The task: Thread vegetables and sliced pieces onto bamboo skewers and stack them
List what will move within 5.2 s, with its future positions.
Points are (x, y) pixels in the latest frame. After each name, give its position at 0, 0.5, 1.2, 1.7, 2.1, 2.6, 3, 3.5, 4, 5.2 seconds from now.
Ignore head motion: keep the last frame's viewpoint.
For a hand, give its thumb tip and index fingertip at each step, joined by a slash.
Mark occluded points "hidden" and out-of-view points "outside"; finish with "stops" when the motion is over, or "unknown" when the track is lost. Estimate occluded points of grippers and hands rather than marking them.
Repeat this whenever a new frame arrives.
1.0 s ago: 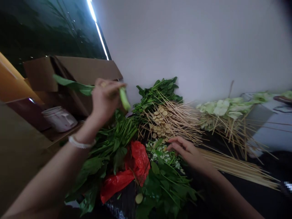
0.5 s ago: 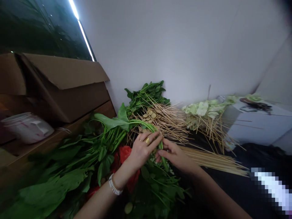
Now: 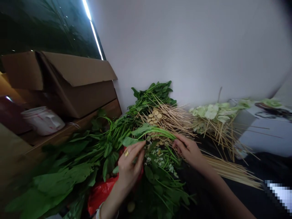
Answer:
leafy green vegetable stalk: (153, 131) (153, 140) (151, 144) (162, 146) (162, 149) (151, 126) (148, 119) (155, 130) (157, 129) (152, 127)
left hand: (142, 152)/(146, 144) (148, 140)/(152, 134) (126, 129)/(130, 134) (164, 152)/(166, 147) (163, 152)/(162, 155) (124, 124)/(129, 129) (142, 133)/(141, 128) (155, 144)/(157, 152) (151, 147)/(154, 150) (163, 147)/(167, 143)
right hand: (175, 140)/(170, 136) (172, 146)/(164, 142) (171, 147)/(167, 148) (168, 153)/(166, 155) (166, 153)/(165, 158) (176, 141)/(175, 143) (176, 140)/(174, 142) (173, 141)/(172, 142) (171, 145)/(170, 141) (170, 142)/(166, 141)

